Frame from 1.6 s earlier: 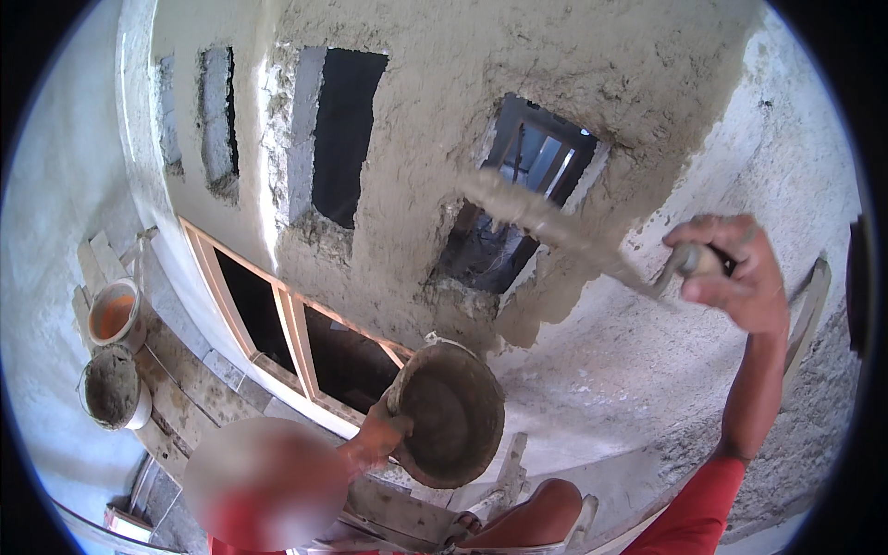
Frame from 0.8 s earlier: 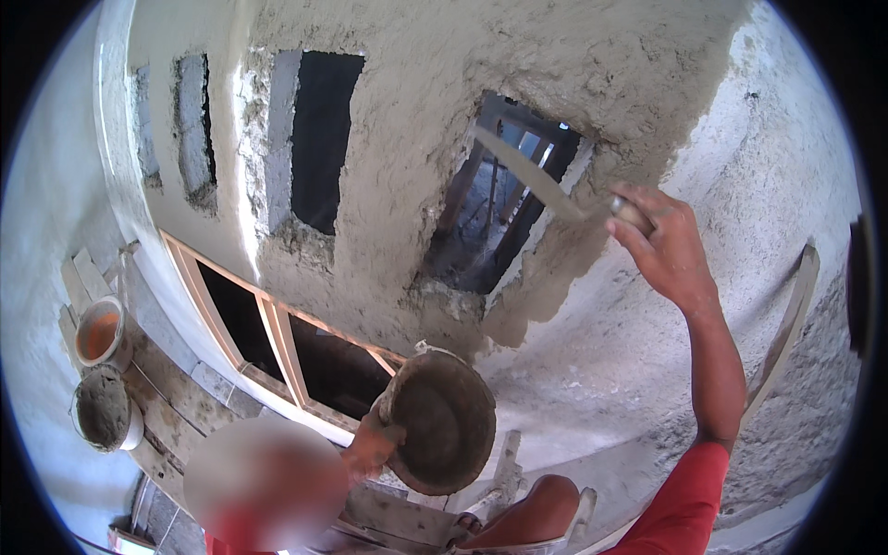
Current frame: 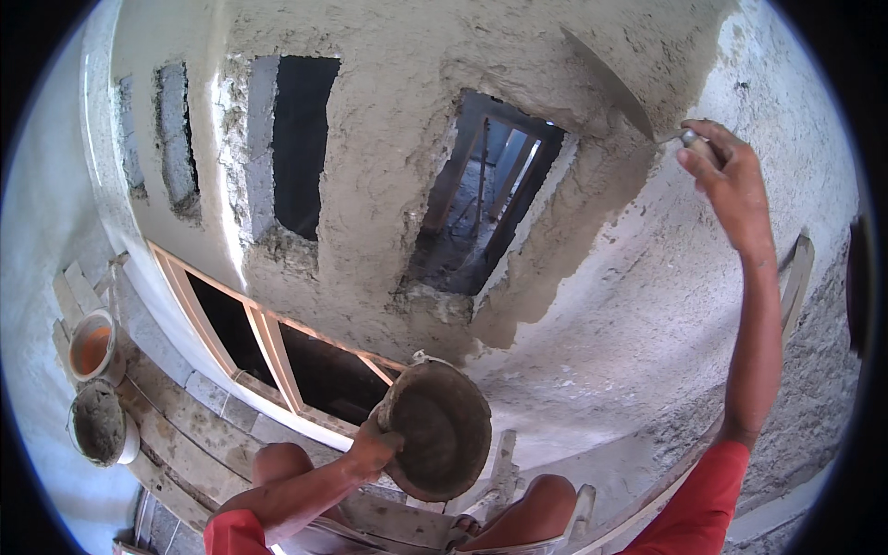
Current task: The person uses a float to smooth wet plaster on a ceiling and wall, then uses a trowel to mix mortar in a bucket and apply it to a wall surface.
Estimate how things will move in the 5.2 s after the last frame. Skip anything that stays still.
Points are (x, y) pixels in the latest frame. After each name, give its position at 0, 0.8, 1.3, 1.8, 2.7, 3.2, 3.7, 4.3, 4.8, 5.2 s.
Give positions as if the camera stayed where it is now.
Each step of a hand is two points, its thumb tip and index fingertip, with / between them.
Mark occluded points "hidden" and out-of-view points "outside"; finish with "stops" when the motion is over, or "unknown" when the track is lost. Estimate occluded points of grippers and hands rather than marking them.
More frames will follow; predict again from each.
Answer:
mortar-caked bucket: (434, 430) (430, 437) (422, 436) (432, 439) (441, 442) (441, 444) (431, 430) (443, 422) (465, 415) (517, 393)
steel trowel with wooden handle: (635, 114) (474, 168) (542, 139) (519, 103) (734, 101) (492, 424) (439, 457) (466, 407) (668, 308) (767, 58)
left hand: (403, 439)/(407, 412) (400, 447)/(403, 415) (393, 447)/(396, 414) (402, 449)/(403, 419) (409, 453)/(416, 423) (414, 453)/(418, 420) (400, 444)/(400, 411) (404, 444)/(407, 416) (417, 453)/(413, 426) (459, 460)/(433, 412)
right hand: (683, 152)/(686, 127) (580, 201)/(558, 138) (601, 174)/(596, 145) (568, 127)/(574, 111) (737, 154)/(728, 141) (536, 434)/(533, 427) (474, 466)/(466, 455) (502, 425)/(500, 408) (750, 308)/(722, 286) (798, 87)/(783, 83)

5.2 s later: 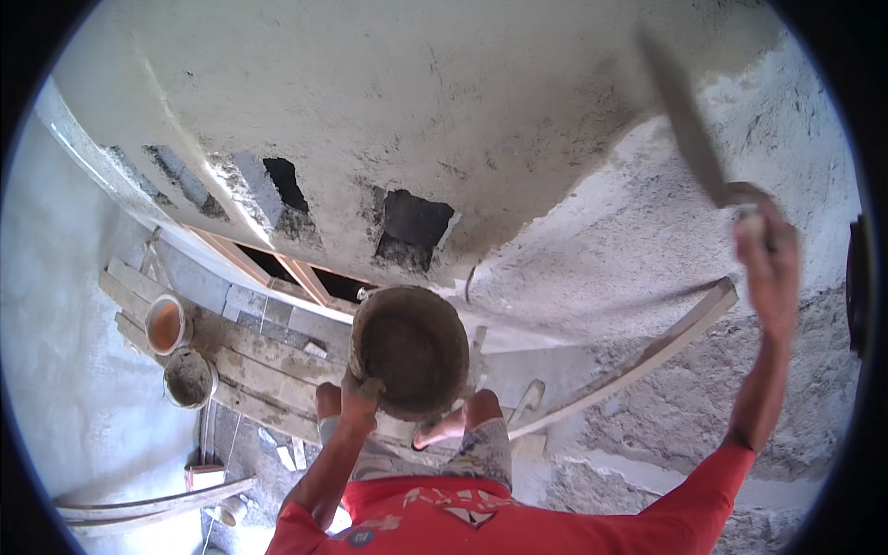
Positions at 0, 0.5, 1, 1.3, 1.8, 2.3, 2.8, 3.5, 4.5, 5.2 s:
mortar-caked bucket: (409, 352) (461, 353) (456, 343) (405, 331) (289, 363) (289, 393) (382, 340) (339, 342) (493, 344) (526, 312)
steel trowel with wooden handle: (705, 160) (522, 325) (468, 364) (444, 325) (328, 373) (566, 164) (440, 339) (413, 334) (542, 290) (545, 319)
left hand: (378, 382)/(374, 358) (421, 391)/(399, 338) (410, 398)/(392, 343) (367, 399)/(349, 349) (287, 426)/(270, 390) (282, 452)/(262, 416) (350, 409)/(307, 348) (315, 416)/(300, 378) (446, 411)/(408, 335) (472, 397)/(444, 315)
right hand: (715, 220)/(713, 192) (569, 353)/(567, 336) (520, 386)/(511, 362) (513, 345)/(505, 317) (438, 367)/(409, 321) (572, 199)/(550, 157) (491, 357)/(474, 343) (534, 347)/(494, 290) (587, 318)/(582, 301) (611, 339)/(596, 308)

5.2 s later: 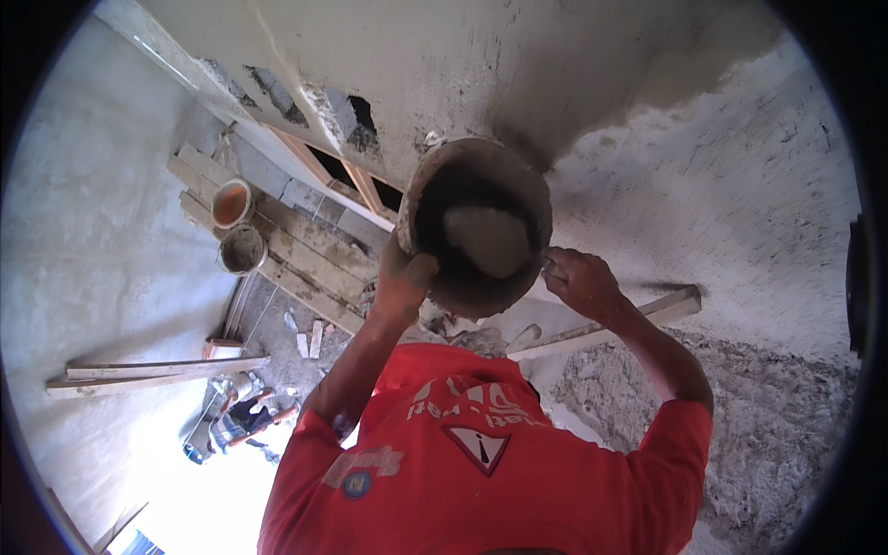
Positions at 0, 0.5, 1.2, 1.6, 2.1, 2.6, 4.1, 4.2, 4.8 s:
mortar-caked bucket: (475, 229) (442, 226) (459, 234) (475, 242) (502, 239) (474, 218) (376, 217) (378, 219) (432, 202)
steel trowel with wooden handle: (504, 246) (491, 234) (770, 147) (627, 215) (535, 235) (501, 228) hidden (726, 73) (484, 208)
left hand: (429, 262)/(431, 219) (402, 268)/(403, 236) (414, 273)/(416, 243) (431, 278)/(431, 237) (458, 263)/(439, 209) (422, 257)/(421, 204) (346, 272)/(338, 240) (349, 271)/(337, 233) (394, 237)/(368, 186)
right hand: (546, 276)/(543, 251) (547, 264)/(543, 235) (796, 194)/(778, 149) (698, 261)/(690, 222) (558, 268)/(558, 263) (556, 255)/(550, 233) unknown

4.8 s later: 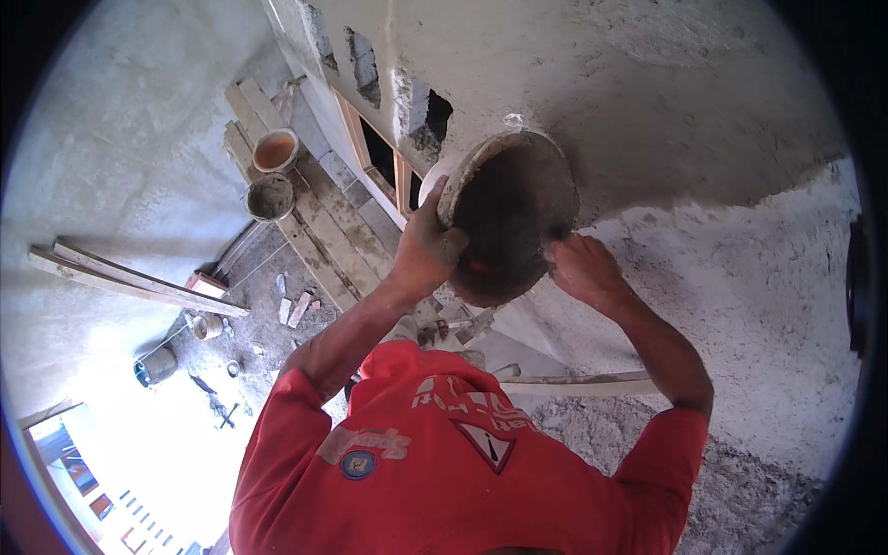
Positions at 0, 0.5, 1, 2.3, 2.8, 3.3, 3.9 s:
mortar-caked bucket: (501, 216) (483, 189) (455, 169) (518, 196) (537, 216) (513, 217) (489, 231)
steel trowel with wooden handle: (534, 239) (506, 208) (507, 146) (560, 210) (516, 240) (520, 248) (517, 257)
left hand: (460, 233)/(450, 181) (425, 208)/(429, 168) (402, 198)/(406, 156) (462, 210)/(473, 161) (488, 212)/(496, 189) (468, 216)/(479, 199) (432, 230)/(438, 221)
right hand: (554, 268)/(550, 253) (546, 247)/(548, 219) (573, 203)/(579, 163) (582, 249)/(582, 239) (542, 284)/(547, 261) (544, 295)/(551, 277) (541, 311)/(550, 304)

